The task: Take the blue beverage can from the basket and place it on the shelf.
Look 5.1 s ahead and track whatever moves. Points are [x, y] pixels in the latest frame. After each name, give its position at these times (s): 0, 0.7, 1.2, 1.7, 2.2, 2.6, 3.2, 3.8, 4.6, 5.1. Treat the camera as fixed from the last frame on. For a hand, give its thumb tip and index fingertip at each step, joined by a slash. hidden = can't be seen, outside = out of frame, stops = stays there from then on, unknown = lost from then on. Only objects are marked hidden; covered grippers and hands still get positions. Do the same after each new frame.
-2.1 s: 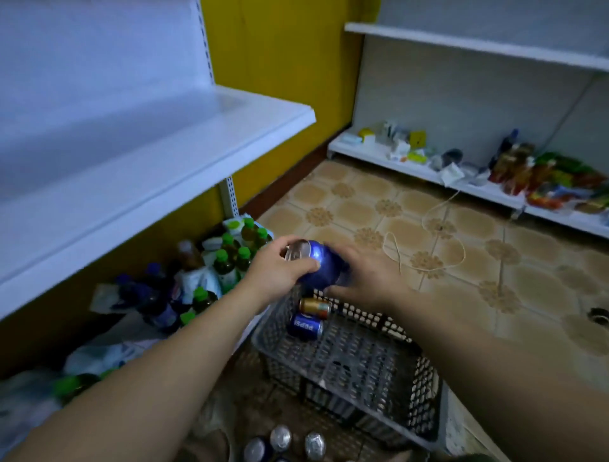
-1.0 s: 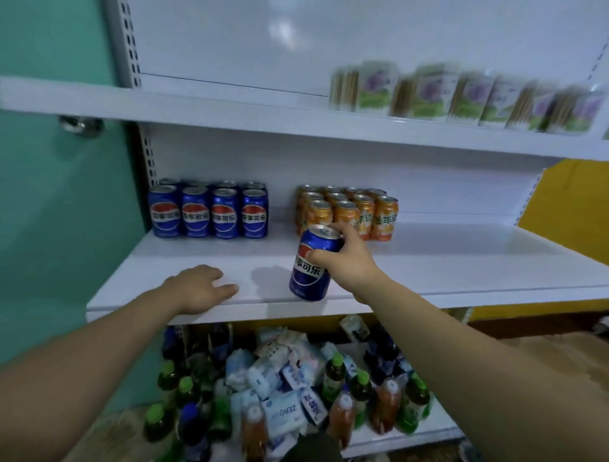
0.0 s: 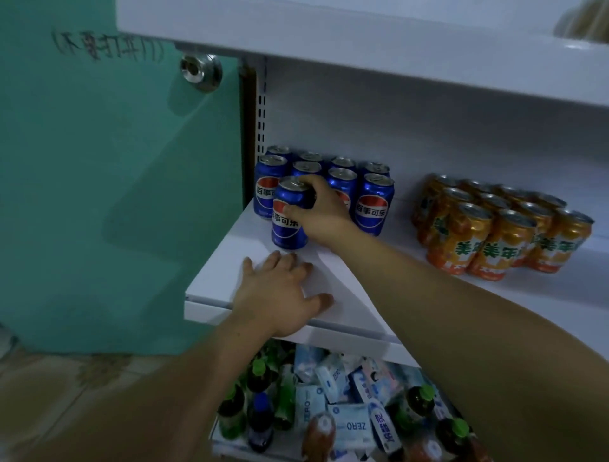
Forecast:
blue Pepsi can: [290, 213] [260, 201] [270, 200] stops
blue Pepsi can: outside outside outside outside outside outside outside outside [487, 302] [346, 265]
left hand: [329, 292]/[311, 255] [329, 291]/[310, 255] [328, 291]/[307, 256] outside outside outside outside outside [490, 304]/[482, 226] [352, 274]/[344, 210]
right hand: [282, 206]/[295, 178] [256, 195]/[268, 168] [383, 243]/[394, 215] outside outside outside outside outside [476, 357]/[495, 305] [391, 316]/[401, 282]

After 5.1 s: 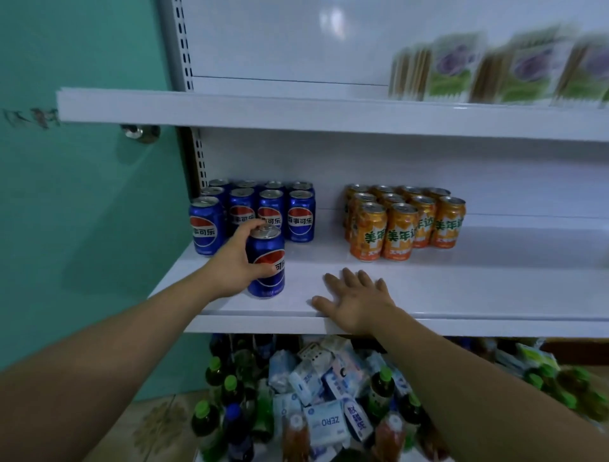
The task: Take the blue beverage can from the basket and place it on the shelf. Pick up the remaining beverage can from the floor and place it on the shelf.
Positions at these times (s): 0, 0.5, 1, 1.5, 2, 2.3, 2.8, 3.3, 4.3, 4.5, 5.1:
blue Pepsi can: [265, 261] [245, 238] [238, 230] [241, 227] [259, 242] hidden hidden hidden hidden hidden hidden
orange Mirinda can: outside outside outside outside outside outside outside outside outside outside [515, 278]
left hand: [276, 268]/[265, 221] [250, 240]/[244, 199] [236, 232]/[231, 192] [244, 232]/[239, 191] [530, 379]/[517, 320] outside outside outside outside outside [521, 279]/[508, 238]
right hand: [313, 297]/[326, 272] [313, 298]/[324, 272] [313, 297]/[324, 271] [325, 296]/[334, 275] outside outside outside outside outside outside [504, 319]/[506, 282]

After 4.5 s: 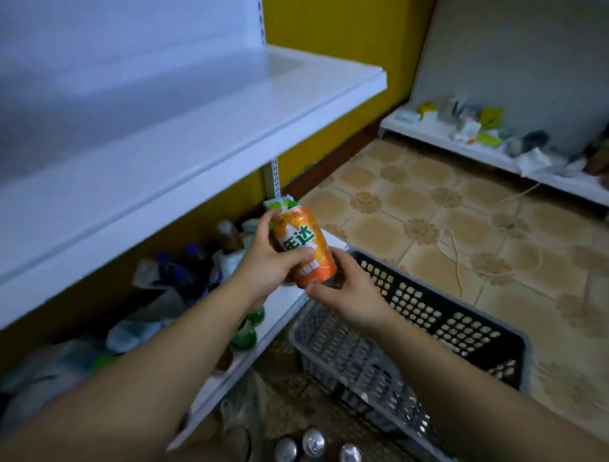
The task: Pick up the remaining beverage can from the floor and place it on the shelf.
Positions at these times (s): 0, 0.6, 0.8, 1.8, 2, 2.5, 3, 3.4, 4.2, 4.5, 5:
orange Mirinda can: [303, 246] outside outside outside outside outside stops
left hand: [312, 253]/[286, 210] outside outside outside outside [188, 367]/[163, 257] outside outside outside outside/[357, 446] unknown
right hand: [303, 289]/[314, 254] outside outside/[10, 209] outside/[20, 212] outside/[13, 209] [289, 261]/[326, 208] outside/[439, 442] outside outside outside/[395, 438] unknown

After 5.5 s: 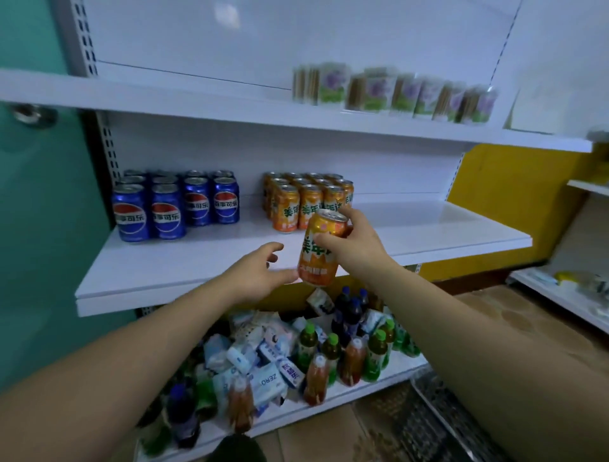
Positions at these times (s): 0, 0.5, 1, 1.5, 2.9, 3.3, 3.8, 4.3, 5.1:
orange Mirinda can: [322, 248] [338, 226] [363, 214] [355, 207] hidden hidden hidden [354, 206] [354, 206]
orange Mirinda can: outside outside outside outside outside outside [437, 383] [382, 268] [297, 230]
left hand: [301, 270]/[284, 242] [307, 252]/[291, 240] [310, 256]/[295, 238] [310, 256]/[295, 238] outside outside [436, 413]/[426, 370] [382, 298]/[369, 264] [261, 262]/[247, 245]
right hand: [314, 232]/[338, 205] [332, 219]/[349, 198] [362, 215]/[372, 191] [360, 208]/[368, 186] outside outside [453, 375]/[455, 365] [392, 240]/[408, 228] [294, 223]/[304, 199]

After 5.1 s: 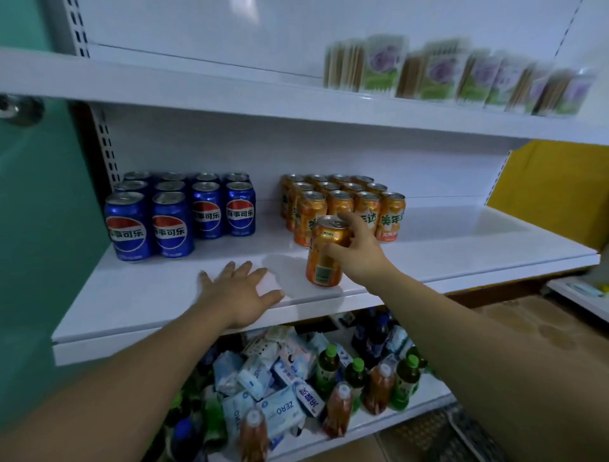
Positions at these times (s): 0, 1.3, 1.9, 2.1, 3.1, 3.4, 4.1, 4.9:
orange Mirinda can: [327, 251] [319, 233] stops
orange Mirinda can: outside outside outside outside outside outside [507, 357] [360, 239]
left hand: [282, 289]/[264, 264] [281, 289]/[264, 263] [298, 299]/[281, 270] [405, 391]/[391, 338] outside outside [517, 394]/[496, 357] [328, 286]/[304, 260]
right hand: [324, 243]/[336, 212] [324, 236]/[334, 197] [367, 262]/[388, 233] [434, 319]/[453, 291] outside outside [529, 349]/[541, 327] [363, 235]/[372, 207]

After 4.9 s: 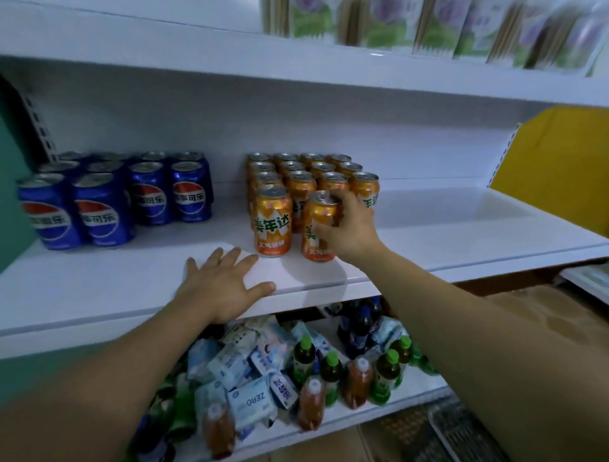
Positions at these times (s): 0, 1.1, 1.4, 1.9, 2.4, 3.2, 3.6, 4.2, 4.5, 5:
orange Mirinda can: [321, 226] [311, 214] stops
orange Mirinda can: outside outside outside outside outside [507, 408] [389, 281] [353, 226] [344, 216] [346, 219]
left hand: [273, 280]/[255, 250] outside/[412, 405] outside outside outside [489, 442]/[476, 385] [323, 306]/[307, 270] [302, 293]/[287, 258] [302, 292]/[287, 258] [410, 375]/[397, 330]
right hand: [315, 223]/[330, 189] [460, 381]/[480, 349] outside outside outside [526, 393]/[552, 353] [391, 253]/[421, 224] [345, 217]/[365, 190] [341, 208]/[357, 181] [420, 296]/[440, 272]

